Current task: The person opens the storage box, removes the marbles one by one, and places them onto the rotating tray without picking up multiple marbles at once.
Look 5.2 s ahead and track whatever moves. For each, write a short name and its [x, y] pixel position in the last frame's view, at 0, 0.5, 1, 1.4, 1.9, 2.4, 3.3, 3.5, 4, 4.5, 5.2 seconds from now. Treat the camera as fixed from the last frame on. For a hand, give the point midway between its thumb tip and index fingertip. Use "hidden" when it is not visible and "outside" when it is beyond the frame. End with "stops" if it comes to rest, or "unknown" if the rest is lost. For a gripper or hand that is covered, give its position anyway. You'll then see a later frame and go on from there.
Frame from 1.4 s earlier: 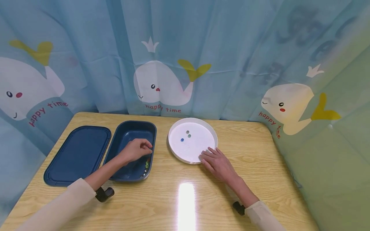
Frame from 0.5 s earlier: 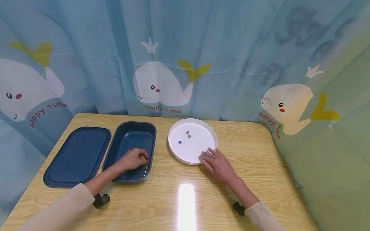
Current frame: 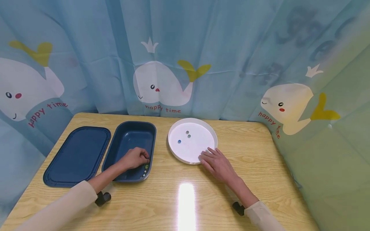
red-orange glass marble: [147, 162] [147, 162] [147, 156] [145, 146] [159, 139] [173, 137] [187, 133] [188, 133] [187, 134] hidden hidden
left hand: [148, 161] [148, 162] [147, 158] [146, 147] [158, 140] [174, 138] [187, 133] stops

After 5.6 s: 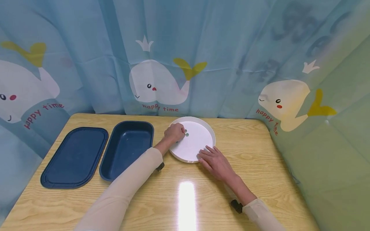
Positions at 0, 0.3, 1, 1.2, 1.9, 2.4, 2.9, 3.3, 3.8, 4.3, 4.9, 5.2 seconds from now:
left hand: [183, 134] [183, 134] [183, 132] [183, 131] [182, 127] [167, 133] [150, 149] [146, 158] [146, 162] [144, 164] [145, 165] [146, 162]

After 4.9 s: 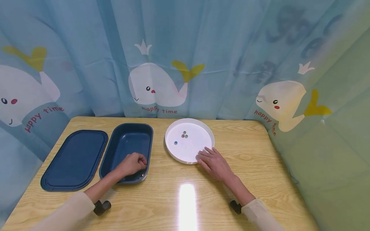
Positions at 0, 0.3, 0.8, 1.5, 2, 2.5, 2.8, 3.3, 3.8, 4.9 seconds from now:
green glass marble: [145, 166] [146, 162] [145, 148] [160, 138] [173, 137] [183, 136] [184, 135] stops
left hand: [145, 167] [145, 163] [144, 148] [160, 138] [173, 138] [183, 137] [184, 134] [183, 131] stops

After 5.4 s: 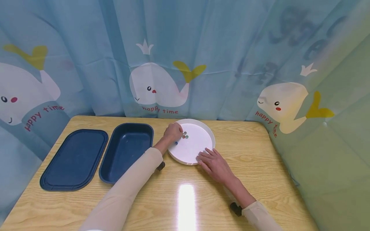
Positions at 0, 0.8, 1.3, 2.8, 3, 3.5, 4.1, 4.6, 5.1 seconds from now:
left hand: [182, 133] [183, 130] [186, 129] [146, 158] [146, 163] [144, 169] [144, 171] [144, 172] [143, 167]

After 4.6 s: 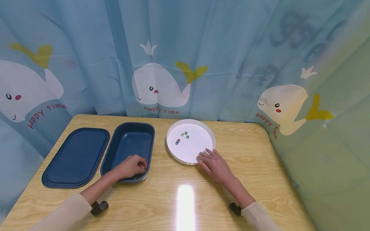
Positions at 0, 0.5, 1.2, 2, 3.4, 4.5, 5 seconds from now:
yellow-green glass marble: [145, 169] [145, 165] [163, 144] [187, 141] [191, 141] stops
left hand: [145, 171] [145, 166] [162, 145] [188, 142] [191, 143] stops

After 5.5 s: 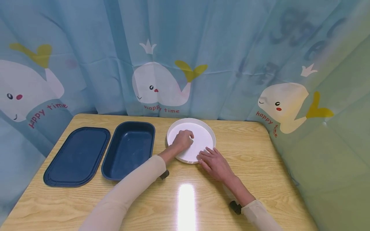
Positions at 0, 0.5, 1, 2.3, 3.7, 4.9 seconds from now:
left hand: [192, 140] [191, 136] [182, 140] [143, 158] [147, 166] [141, 174]

